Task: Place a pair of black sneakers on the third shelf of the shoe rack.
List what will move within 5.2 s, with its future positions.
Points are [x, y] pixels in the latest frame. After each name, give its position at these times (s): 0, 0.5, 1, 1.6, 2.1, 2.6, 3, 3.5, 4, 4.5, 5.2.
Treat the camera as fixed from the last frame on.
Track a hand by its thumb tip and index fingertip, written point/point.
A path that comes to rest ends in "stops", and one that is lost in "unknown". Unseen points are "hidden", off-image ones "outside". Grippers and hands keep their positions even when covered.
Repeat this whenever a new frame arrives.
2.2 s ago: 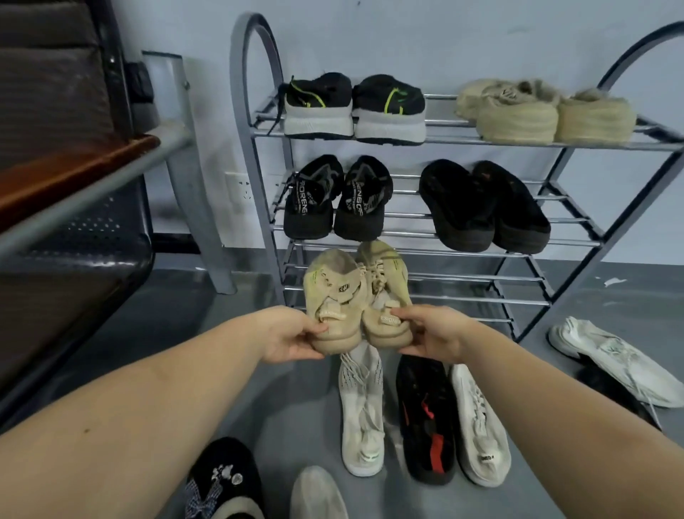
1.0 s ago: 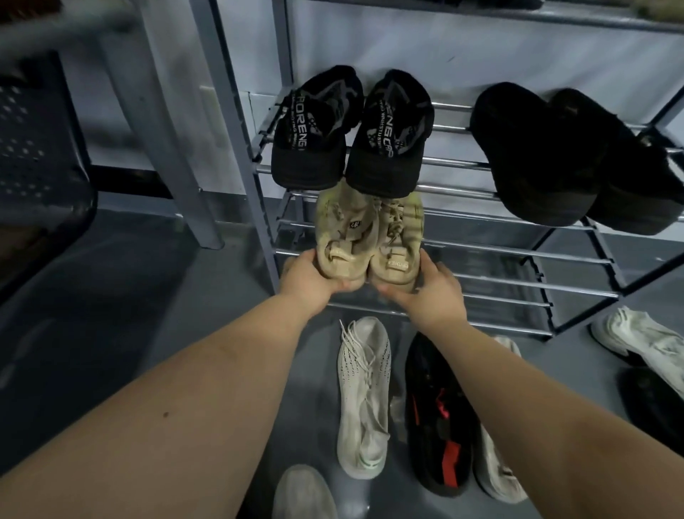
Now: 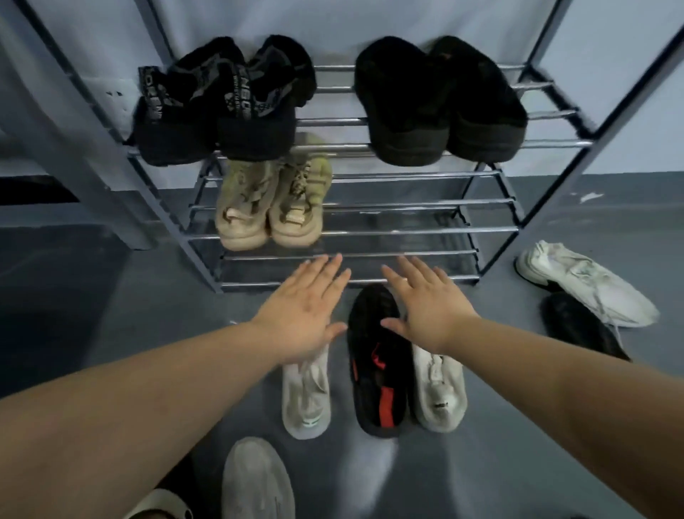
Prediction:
black sneaker with red stripe: [580, 326] [580, 326] [580, 362] [568, 371] [480, 350] [426, 350] [438, 352] [474, 375] [515, 345] [476, 304] [461, 222]
black sneaker with red stripe: [377, 362] [377, 362] [377, 362] [377, 362] [377, 362] [378, 349] [383, 352] [389, 386] [397, 364] [382, 297] [397, 223]
left hand: [350, 315]/[347, 257] [532, 367]/[526, 320] [612, 413]/[578, 392] [578, 408]/[554, 384] [483, 402]/[470, 376] [391, 397]/[371, 392] [397, 407]/[387, 402] [391, 429]/[393, 428] [399, 422]/[408, 429] [381, 339]/[380, 338] [392, 245]/[390, 245]
right hand: [378, 313]/[385, 256] [598, 399]/[627, 371] [658, 430]/[675, 431] [607, 416]/[593, 432] [492, 408]/[489, 397] [431, 407]/[430, 391] [448, 406]/[439, 392] [495, 433]/[488, 429] [564, 455]/[545, 439] [494, 373]/[487, 364] [463, 251]/[462, 246]

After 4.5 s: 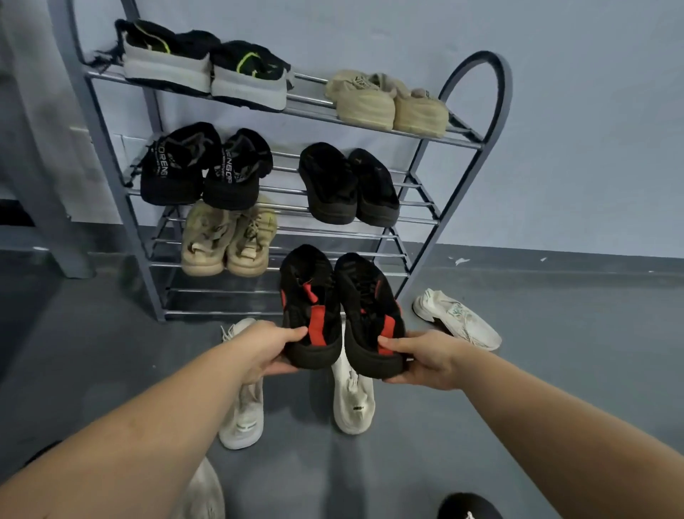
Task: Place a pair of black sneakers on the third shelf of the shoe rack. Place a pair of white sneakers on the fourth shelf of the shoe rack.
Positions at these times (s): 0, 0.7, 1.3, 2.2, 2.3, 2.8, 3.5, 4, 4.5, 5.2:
black sneaker with red stripe: [370, 312] [366, 265] [366, 260] [365, 253] stops
black sneaker with red stripe: [310, 305] [321, 265] [323, 259] [325, 251] stops
left hand: [308, 332]/[307, 333] [318, 278]/[317, 279] [334, 290]/[300, 266] [333, 273]/[302, 252] [335, 273]/[305, 252] [338, 274]/[307, 247] [377, 351]/[371, 302] [448, 380]/[444, 312] [496, 361]/[494, 307] [453, 339]/[451, 310]
right hand: [375, 346]/[373, 345] [365, 283]/[366, 281] [358, 294]/[380, 276] [356, 277]/[378, 262] [358, 278]/[380, 262] [358, 279]/[388, 263] [393, 335]/[408, 293] [469, 376]/[486, 328] [536, 376]/[544, 342] [487, 349]/[497, 334]

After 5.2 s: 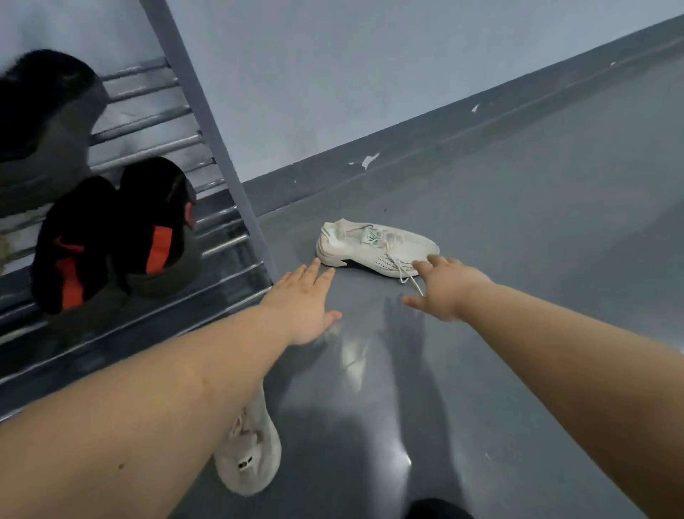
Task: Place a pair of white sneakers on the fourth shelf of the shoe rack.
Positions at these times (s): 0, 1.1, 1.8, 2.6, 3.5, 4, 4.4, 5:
white knit sneaker with green accents: [377, 248] [377, 251] [382, 318] outside hidden hidden outside outside
left hand: [342, 307]/[333, 258] [356, 281]/[348, 250] [354, 344]/[342, 339] outside unknown
right hand: [400, 294]/[415, 259] [420, 254]/[425, 259] [446, 308]/[442, 319] [216, 346]/[248, 361] unknown

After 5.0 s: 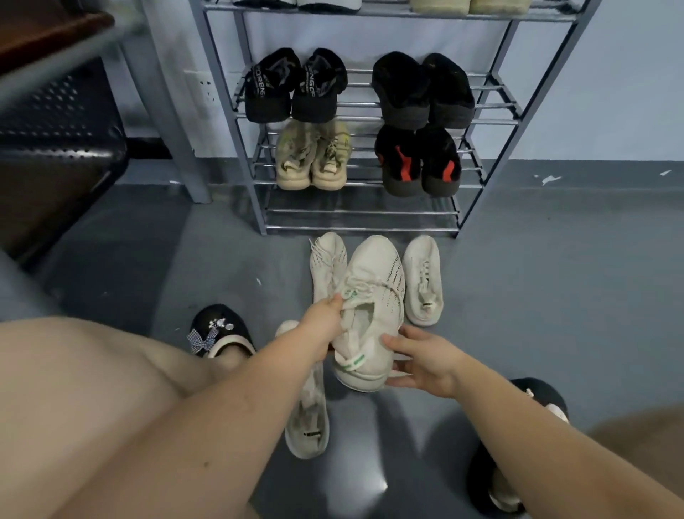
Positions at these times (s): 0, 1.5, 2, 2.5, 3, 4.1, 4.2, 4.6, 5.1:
white knit sneaker with green accents: [371, 310] [368, 271] [371, 271] [370, 266] [347, 243] [324, 215] [324, 217] [321, 212] [320, 212]
white knit sneaker with green accents: [328, 268] [329, 275] [330, 272] [334, 271] [309, 247] [294, 220] [294, 221] [291, 215] [291, 215]
left hand: [340, 291]/[345, 304] [327, 290]/[320, 298] [353, 292]/[328, 303] [343, 289]/[337, 295] [312, 263]/[311, 266] [312, 239]/[290, 233] [307, 244]/[285, 235] [295, 229]/[276, 219] [293, 228]/[273, 217]
right hand: [379, 339]/[375, 329] [377, 288]/[379, 286] [358, 296]/[372, 312] [368, 290]/[380, 297] [344, 269]/[354, 273] [315, 243]/[331, 232] [318, 243]/[337, 229] [315, 229]/[334, 221] [317, 230]/[338, 216]

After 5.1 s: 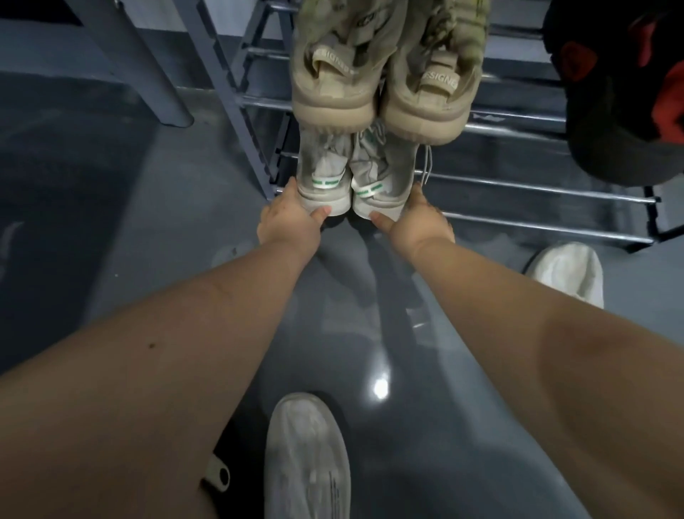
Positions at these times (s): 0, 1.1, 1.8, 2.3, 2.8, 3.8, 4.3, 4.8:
white sneaker with black label: [569, 274] [569, 274] [569, 274] [569, 274] [569, 274] [540, 319] [539, 332] [518, 304]
white sneaker with black label: [307, 460] outside outside outside outside [677, 395] outside outside
left hand: [325, 202]/[289, 173] outside outside outside outside/[672, 429] [596, 410]/[560, 385] [585, 396]/[579, 402] [554, 391]/[562, 397]
right hand: [371, 210]/[414, 180] outside outside outside outside [660, 442]/[671, 438] outside/[678, 432] outside

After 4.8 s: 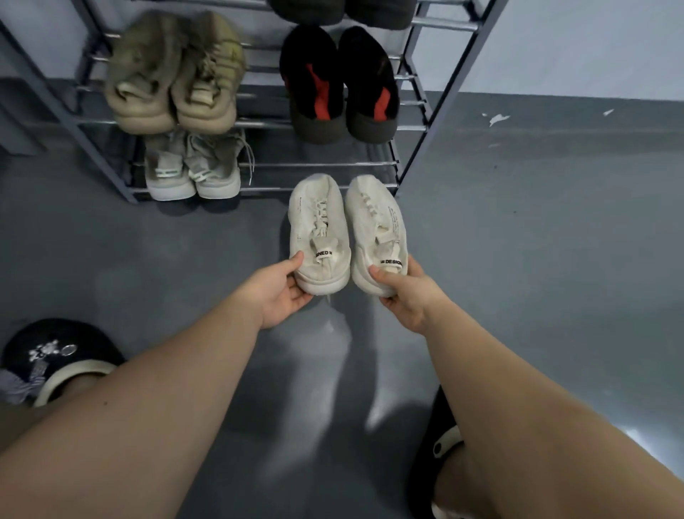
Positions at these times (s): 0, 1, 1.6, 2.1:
white sneaker with black label: [318, 233] [317, 174] [313, 180] [317, 175]
white sneaker with black label: [376, 233] [357, 171] [354, 179] [356, 172]
left hand: [307, 255]/[317, 260] [306, 162]/[310, 172] [318, 185]/[291, 168] [324, 180]/[300, 159]
right hand: [366, 269]/[379, 245] [341, 175]/[363, 165] [347, 197]/[365, 184] [352, 183]/[371, 167]

